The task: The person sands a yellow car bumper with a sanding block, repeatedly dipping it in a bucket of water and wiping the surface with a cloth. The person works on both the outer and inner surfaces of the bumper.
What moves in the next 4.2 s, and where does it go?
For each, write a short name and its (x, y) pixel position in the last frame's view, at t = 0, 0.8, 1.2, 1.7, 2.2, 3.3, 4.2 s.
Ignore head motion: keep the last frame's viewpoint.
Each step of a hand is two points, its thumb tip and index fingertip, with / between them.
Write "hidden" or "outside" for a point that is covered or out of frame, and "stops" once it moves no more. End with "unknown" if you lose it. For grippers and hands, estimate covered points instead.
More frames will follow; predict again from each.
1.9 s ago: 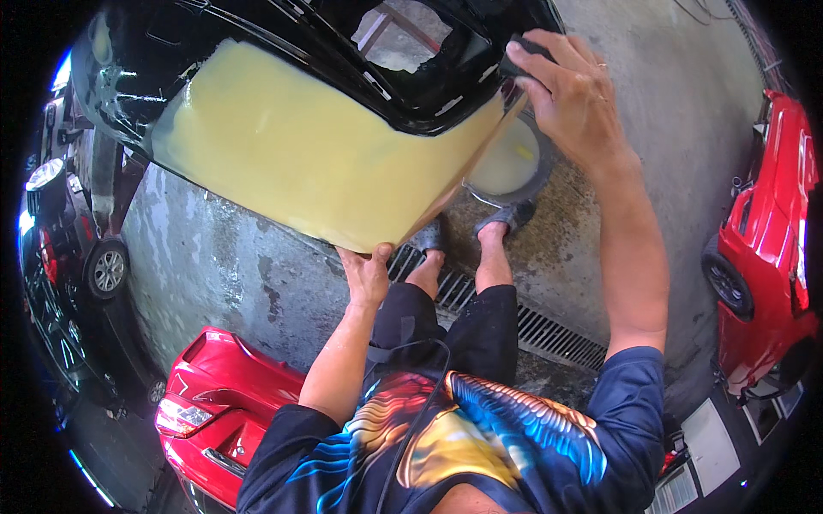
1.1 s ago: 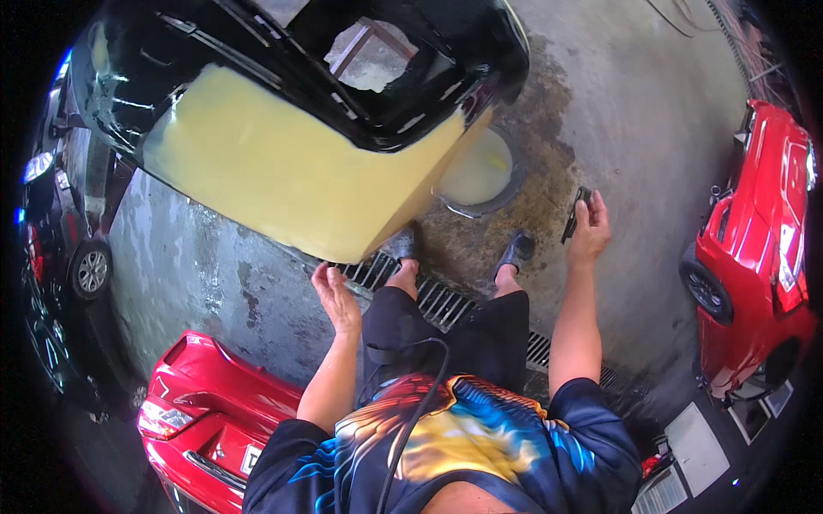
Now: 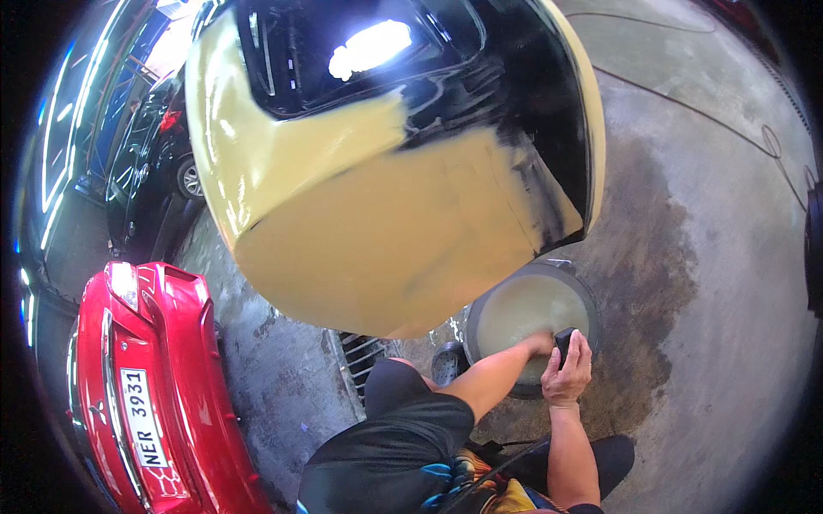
black sanding block: (563, 344) (562, 304) (594, 311) (564, 332) (560, 334) stops
yellow-green cloth: hidden (551, 343) (542, 324) outside (272, 131) (261, 178) (460, 287)
left hand: (557, 344)/(556, 342) (542, 313)/(534, 308) (534, 312)/(546, 303) (629, 52)/outside (299, 139)/(269, 98) (285, 172)/(256, 141) (479, 314)/(482, 308)
right hand: (557, 349)/(576, 330) (568, 307)/(559, 294) (594, 311)/(613, 296) (557, 339)/(567, 320) (551, 341)/(560, 322) stops

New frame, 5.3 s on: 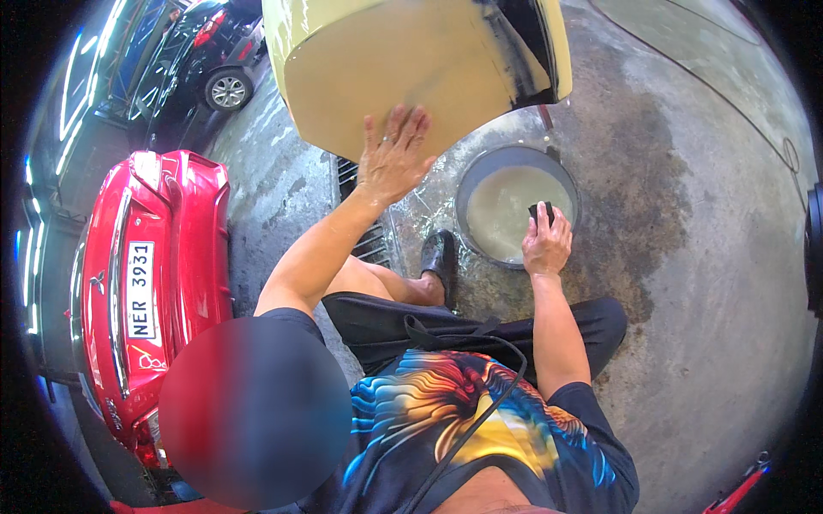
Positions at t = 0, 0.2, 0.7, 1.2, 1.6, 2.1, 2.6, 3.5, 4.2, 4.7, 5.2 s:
left hand: (433, 163)/(427, 118) (414, 170)/(405, 127) (489, 67)/(486, 14) (417, 87)/(406, 37) (485, 74)/(483, 16) (477, 84)/(478, 31) (493, 76)/(492, 18) unknown

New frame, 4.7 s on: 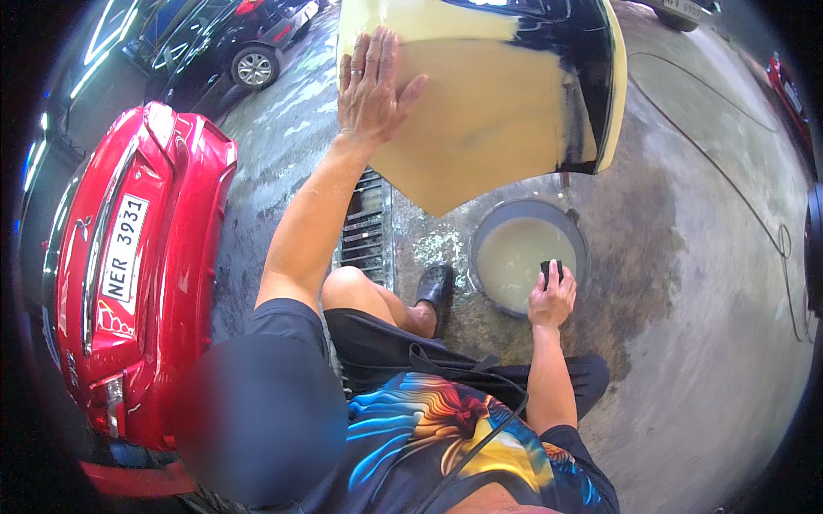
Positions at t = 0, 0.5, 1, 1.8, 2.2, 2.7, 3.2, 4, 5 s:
black sanding block: (552, 272) (553, 272) (554, 272) (563, 226) (538, 26) (429, 18) (443, 21) (440, 19) (501, 20)
left hand: (425, 80)/(391, 34) (476, 77)/(424, 25) (431, 84)/(397, 49) (351, 153)/(377, 135) (342, 126)/(356, 119) (348, 130)/(363, 121) (347, 126)/(365, 119) (348, 104)/(357, 94) (360, 106)/(363, 98)
right hand: (542, 277)/(554, 260) (544, 277)/(556, 261) (544, 277)/(557, 261) (557, 239)/(565, 215) (544, 49)/(524, 9) (449, 32)/(424, 13) (458, 38)/(432, 17) (457, 40)/(433, 19) (501, 42)/(478, 14)

